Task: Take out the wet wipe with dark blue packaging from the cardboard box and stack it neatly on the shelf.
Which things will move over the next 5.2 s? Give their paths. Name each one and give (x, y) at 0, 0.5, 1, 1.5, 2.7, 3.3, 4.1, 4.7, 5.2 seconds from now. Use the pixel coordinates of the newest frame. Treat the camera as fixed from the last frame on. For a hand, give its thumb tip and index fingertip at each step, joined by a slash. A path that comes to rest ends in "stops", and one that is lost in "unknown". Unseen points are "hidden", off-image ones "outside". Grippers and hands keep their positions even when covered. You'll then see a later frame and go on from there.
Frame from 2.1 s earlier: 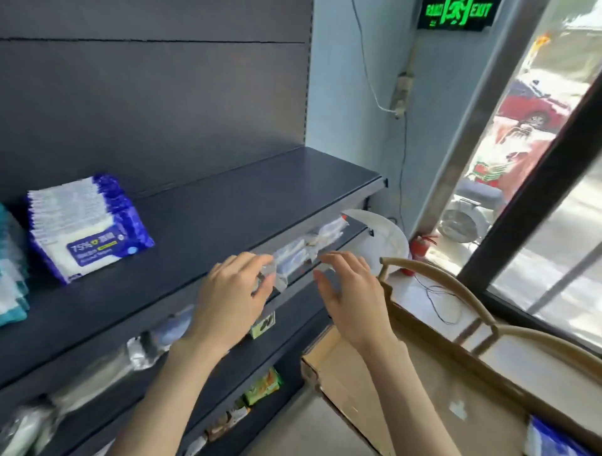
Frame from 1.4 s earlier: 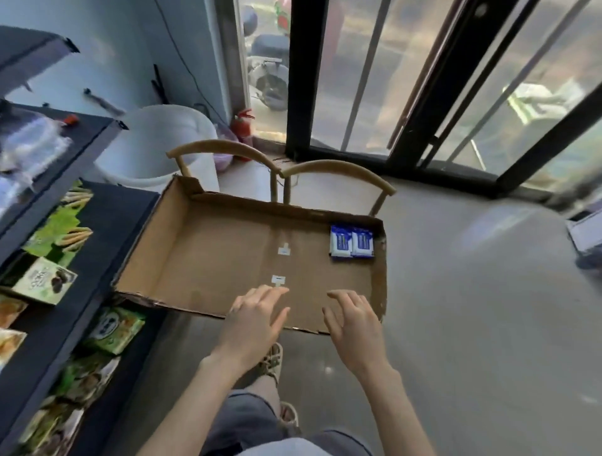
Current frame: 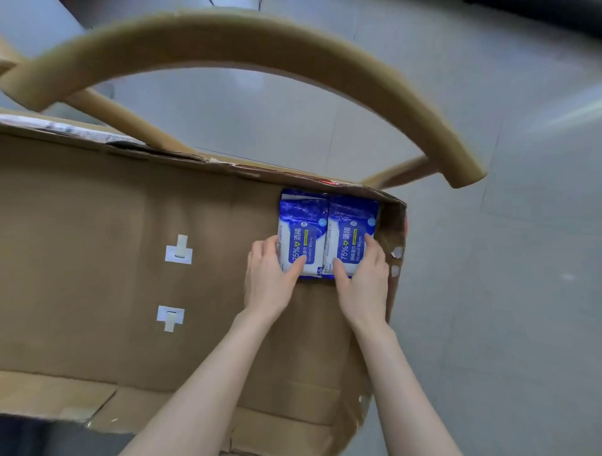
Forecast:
dark blue wet wipe pack: (303, 236) (300, 242) (206, 356) outside hidden hidden hidden hidden hidden
dark blue wet wipe pack: (351, 236) (348, 238) (303, 325) outside hidden hidden hidden hidden hidden
left hand: (303, 254)/(281, 237) (300, 257)/(278, 253) (197, 372)/(191, 349) outside unknown
right hand: (337, 256)/(368, 231) (341, 250)/(377, 227) (306, 329)/(306, 331) outside unknown

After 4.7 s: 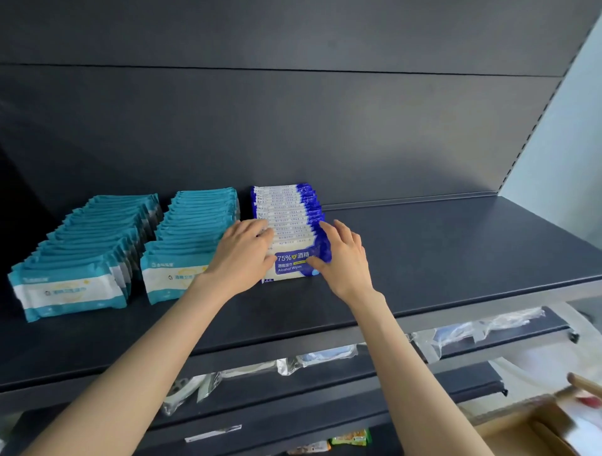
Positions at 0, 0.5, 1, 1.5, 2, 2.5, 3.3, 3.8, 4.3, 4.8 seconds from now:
dark blue wet wipe pack: outside outside outside outside outside outside outside outside outside (388, 365)
dark blue wet wipe pack: outside outside outside outside outside outside outside outside outside (461, 371)
left hand: (277, 248)/(275, 222) (444, 323)/(436, 304) outside unknown
right hand: (309, 254)/(323, 220) (502, 334)/(503, 317) outside unknown

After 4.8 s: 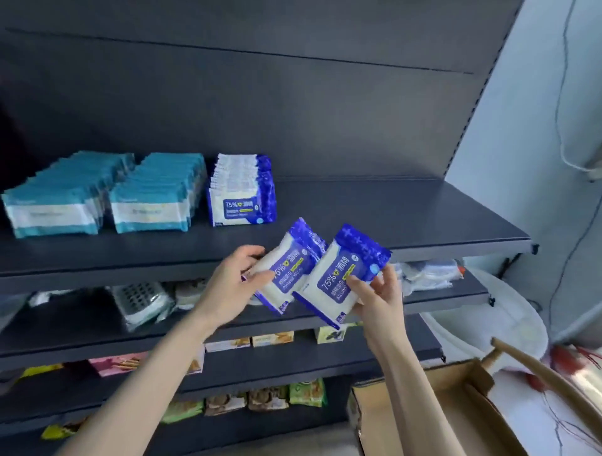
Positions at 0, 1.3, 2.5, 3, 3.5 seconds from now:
dark blue wet wipe pack: (285, 265) (239, 196) hidden hidden hidden
dark blue wet wipe pack: (341, 275) (244, 216) (240, 207) (239, 209) (239, 212)
left hand: (270, 273)/(269, 253) (224, 206)/(223, 185) (226, 195)/(224, 168) (225, 195)/(225, 169) (222, 200)/(223, 171)
right hand: (348, 278)/(356, 262) (248, 216)/(270, 210) (247, 208)/(258, 180) (246, 210)/(258, 181) (245, 214)/(259, 182)

